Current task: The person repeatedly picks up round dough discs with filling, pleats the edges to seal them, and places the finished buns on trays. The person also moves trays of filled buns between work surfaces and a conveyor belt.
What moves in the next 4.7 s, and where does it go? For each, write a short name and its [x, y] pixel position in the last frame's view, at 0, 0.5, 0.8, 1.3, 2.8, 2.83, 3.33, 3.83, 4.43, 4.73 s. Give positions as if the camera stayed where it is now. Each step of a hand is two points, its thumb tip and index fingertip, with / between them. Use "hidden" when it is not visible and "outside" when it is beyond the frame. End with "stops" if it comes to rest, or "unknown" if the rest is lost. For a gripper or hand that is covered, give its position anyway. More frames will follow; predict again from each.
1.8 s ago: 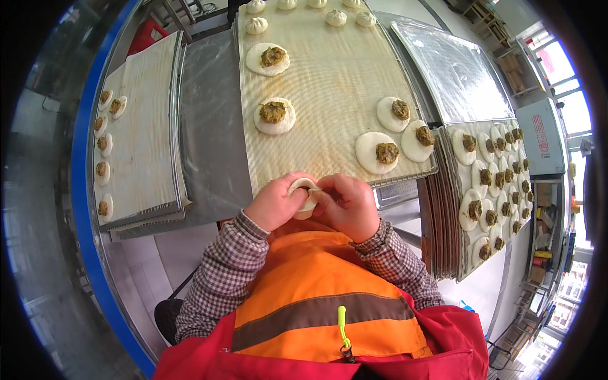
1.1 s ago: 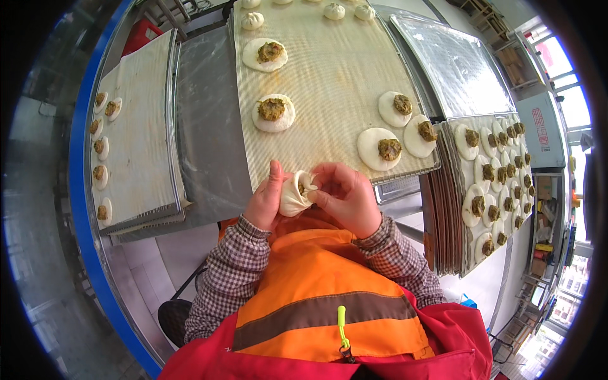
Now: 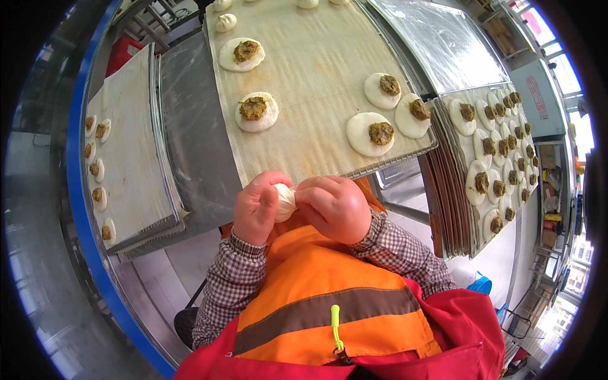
white pleated bun: [282, 202] [279, 203] [281, 202] [249, 171] [263, 169] [267, 158] [268, 11] stops
dough disc with filling: [371, 134] [371, 134] [371, 134] [371, 134] [371, 134] [371, 134] [371, 134] [375, 133] [359, 142] [328, 124]
left hand: [274, 191]/[289, 179] [258, 180]/[288, 184] [250, 160]/[295, 184] [224, 146]/[260, 149] [200, 136]/[247, 107] [196, 129]/[239, 99] [177, 102]/[213, 104] [378, 137]/[358, 112] [365, 149]/[358, 124] [338, 121]/[336, 115]
right hand: [300, 203]/[299, 193] [298, 207]/[296, 191] [298, 204]/[290, 190] [263, 165]/[259, 154] [270, 197]/[250, 147] [273, 181]/[256, 133] [264, 16]/[265, 2] [348, 17]/[343, 3] [412, 156]/[410, 146] [393, 158]/[395, 145]

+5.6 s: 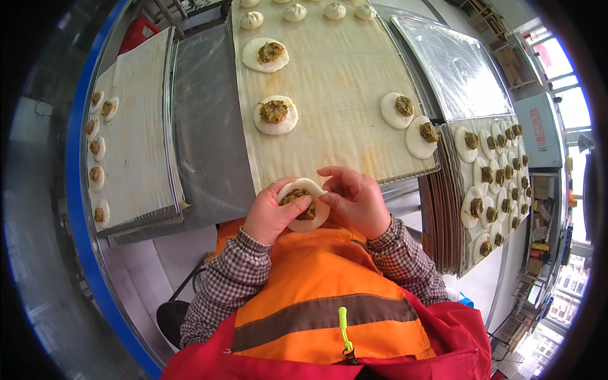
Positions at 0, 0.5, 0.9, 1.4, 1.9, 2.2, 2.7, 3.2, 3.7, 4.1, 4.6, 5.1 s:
dough disc with filling: [303, 204] [304, 208] [305, 216] [307, 208] [310, 203] [312, 204] [315, 201] [315, 195] [317, 197] [316, 190] [319, 188] [320, 195]
left hand: [307, 196]/[308, 182] [311, 198]/[311, 186] [314, 207]/[317, 196] [314, 199]/[319, 190] [316, 207]/[317, 181] [313, 211]/[322, 190] [320, 203]/[322, 189] [322, 191]/[322, 177] [323, 194]/[325, 178] [322, 190]/[325, 176] [322, 184]/[324, 172] [318, 193]/[330, 180]
right hand: [322, 199]/[321, 184] [320, 202]/[321, 184] [322, 205]/[326, 197] [329, 201]/[332, 193] [332, 203]/[335, 197] [332, 205]/[336, 193] [333, 203]/[336, 194] [334, 205]/[336, 196] [334, 200]/[338, 192] stops

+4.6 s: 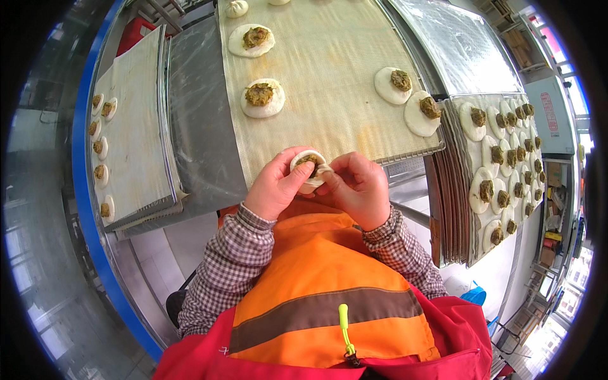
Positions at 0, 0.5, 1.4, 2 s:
left hand: [311, 165]/[315, 153] [309, 175]/[322, 161] [310, 167]/[320, 156] [286, 139]/[313, 154]

